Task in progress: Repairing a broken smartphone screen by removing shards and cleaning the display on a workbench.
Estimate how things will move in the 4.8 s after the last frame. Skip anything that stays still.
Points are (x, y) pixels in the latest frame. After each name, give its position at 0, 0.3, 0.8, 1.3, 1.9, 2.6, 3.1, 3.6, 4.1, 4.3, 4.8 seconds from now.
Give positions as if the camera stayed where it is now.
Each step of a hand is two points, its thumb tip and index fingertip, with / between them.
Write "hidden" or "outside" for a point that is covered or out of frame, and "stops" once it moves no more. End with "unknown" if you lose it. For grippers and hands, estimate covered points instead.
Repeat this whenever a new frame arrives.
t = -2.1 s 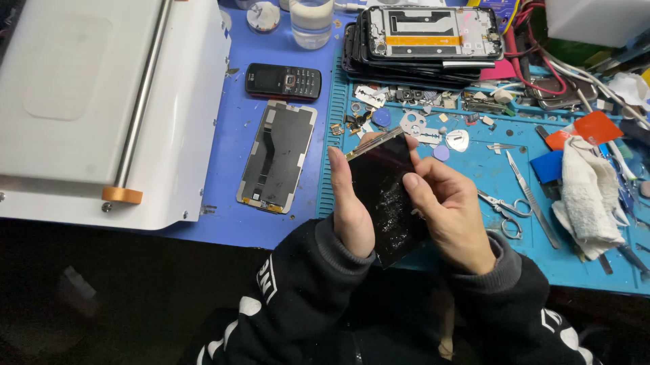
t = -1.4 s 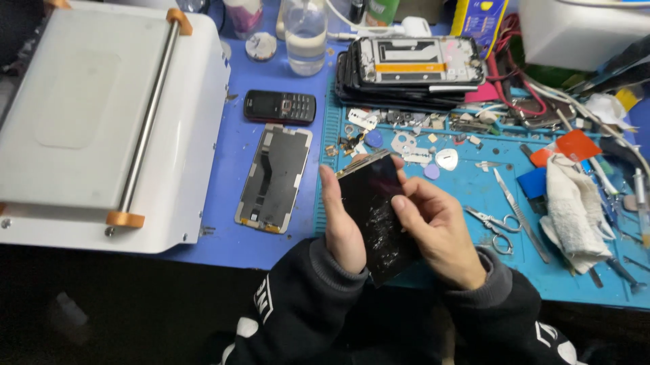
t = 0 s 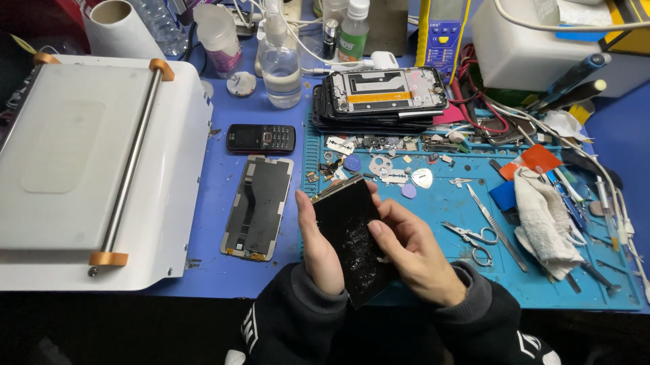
black smartphone display panel: (356, 240) (364, 243) (350, 235) (359, 240) (360, 240) (361, 241) (357, 240) (354, 237) (350, 232) (355, 233) (347, 230)
left hand: (294, 198)/(370, 187) (307, 203)/(373, 190) (287, 195)/(359, 183) (298, 201)/(362, 185) (303, 200)/(367, 188) (305, 203)/(376, 190) (293, 198)/(369, 186) (288, 197)/(366, 188) (284, 192)/(362, 184) (295, 193)/(370, 187) (279, 192)/(349, 182)
right hand: (374, 227)/(371, 229) (391, 227)/(376, 223) (369, 242)/(359, 224) (377, 225)/(372, 230) (379, 220)/(378, 241) (377, 223)/(374, 240) (378, 230)/(359, 225) (374, 218)/(374, 239) (392, 222)/(372, 226) (381, 213)/(373, 232) (374, 226)/(363, 231)

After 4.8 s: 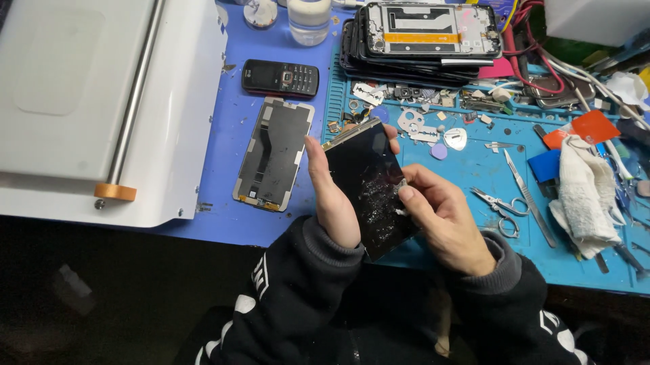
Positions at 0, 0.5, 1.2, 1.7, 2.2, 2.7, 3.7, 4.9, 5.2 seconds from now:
left hand: (298, 140)/(380, 135) (311, 141)/(400, 141) (301, 139)/(387, 138) (299, 139)/(385, 135) (302, 145)/(397, 143) (288, 143)/(369, 134) (296, 142)/(383, 134) (295, 143)/(380, 133) (284, 143)/(369, 133)
right hand: (401, 188)/(386, 193) (400, 179)/(397, 200) (422, 183)/(385, 185) (397, 183)/(384, 196) (430, 172)/(396, 177) (397, 177)/(383, 181) (419, 189)/(396, 185) (397, 180)/(387, 194) (400, 187)/(386, 187)

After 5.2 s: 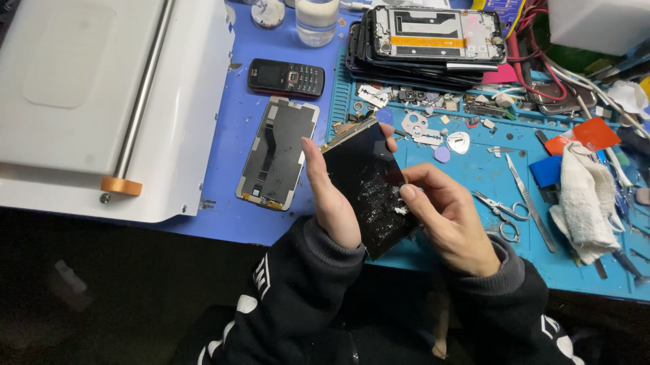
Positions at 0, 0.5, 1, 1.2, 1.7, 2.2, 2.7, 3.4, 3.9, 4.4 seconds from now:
black smartphone display panel: (370, 189) (381, 192) (377, 190) (385, 191) (388, 193) (386, 191) (396, 197) (393, 192) (398, 195) (403, 199)
left hand: (294, 139)/(377, 132) (316, 141)/(398, 137) (307, 140)/(389, 133) (320, 139)/(402, 139) (323, 142)/(406, 140) (319, 141)/(401, 139) (345, 144)/(422, 145) (333, 141)/(419, 140) (346, 140)/(422, 147) (352, 144)/(427, 151)
right hand: (407, 187)/(392, 187) (412, 176)/(402, 200) (406, 185)/(394, 191) (435, 173)/(408, 177) (401, 185)/(388, 176) (396, 198)/(388, 156) (392, 192)/(397, 197) (388, 212)/(386, 185) (394, 205)/(398, 200) (395, 204)/(401, 202)

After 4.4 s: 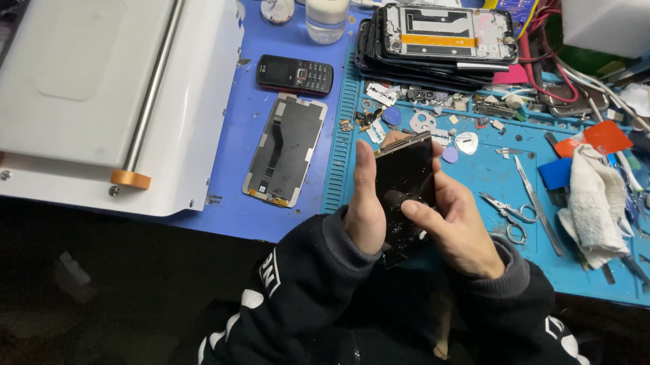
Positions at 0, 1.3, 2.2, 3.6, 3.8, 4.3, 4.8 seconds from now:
black smartphone display panel: (405, 198) (399, 194) (395, 193) (377, 189) stops
left hand: (354, 142)/(430, 149) (340, 134)/(419, 140) (335, 135)/(419, 136) (307, 138)/(392, 134) stops
right hand: (397, 203)/(403, 201) (390, 205)/(395, 191) (426, 170)/(418, 194) (403, 188)/(395, 155) (406, 193)/(399, 154) (407, 189)/(393, 161) (426, 191)/(397, 159)

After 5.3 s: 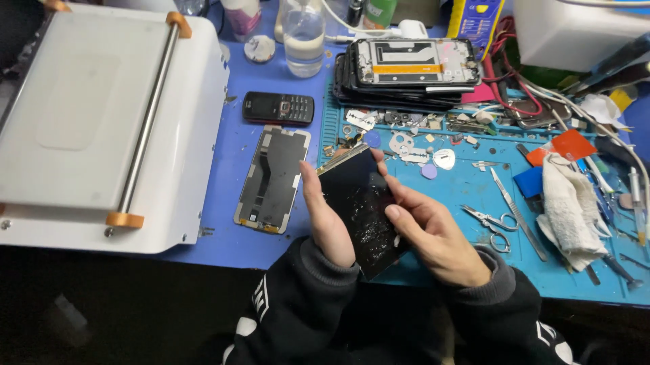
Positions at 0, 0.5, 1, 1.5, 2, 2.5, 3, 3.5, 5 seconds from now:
left hand: (295, 166)/(374, 158) (295, 172)/(375, 160) (291, 173)/(367, 161) (287, 176)/(361, 160) (280, 168)/(358, 154) (285, 180)/(357, 157) (301, 186)/(371, 161) (293, 184)/(365, 159) (295, 181)/(364, 159)
right hand: (388, 214)/(373, 173) (390, 201)/(375, 174) (389, 214)/(369, 183) (386, 207)/(369, 177) (387, 232)/(372, 189) (382, 211)/(365, 207) (391, 199)/(391, 222) (406, 222)/(381, 207) (390, 197)/(387, 218)

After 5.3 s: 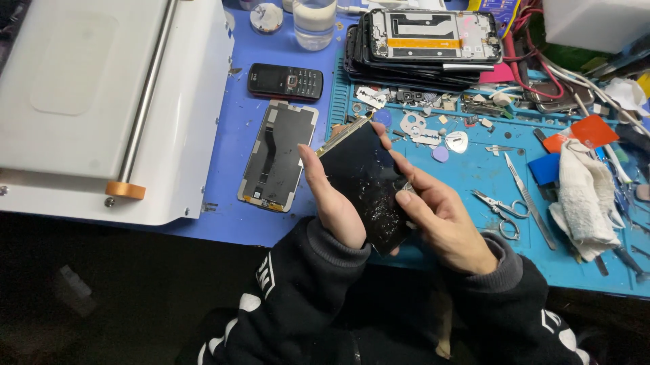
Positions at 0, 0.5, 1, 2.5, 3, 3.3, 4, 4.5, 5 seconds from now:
left hand: (295, 152)/(378, 130) (295, 154)/(379, 132) (295, 151)/(373, 128) (293, 154)/(357, 127) (305, 147)/(390, 133) (294, 148)/(378, 129) (294, 149)/(359, 132) (294, 149)/(366, 132) (289, 155)/(366, 132)
right hand: (400, 196)/(384, 152) (401, 189)/(382, 155) (433, 185)/(390, 187) (405, 193)/(388, 191) (407, 184)/(408, 210) (403, 190)/(385, 192) (407, 181)/(398, 195) (429, 191)/(397, 194) (401, 193)/(391, 193)

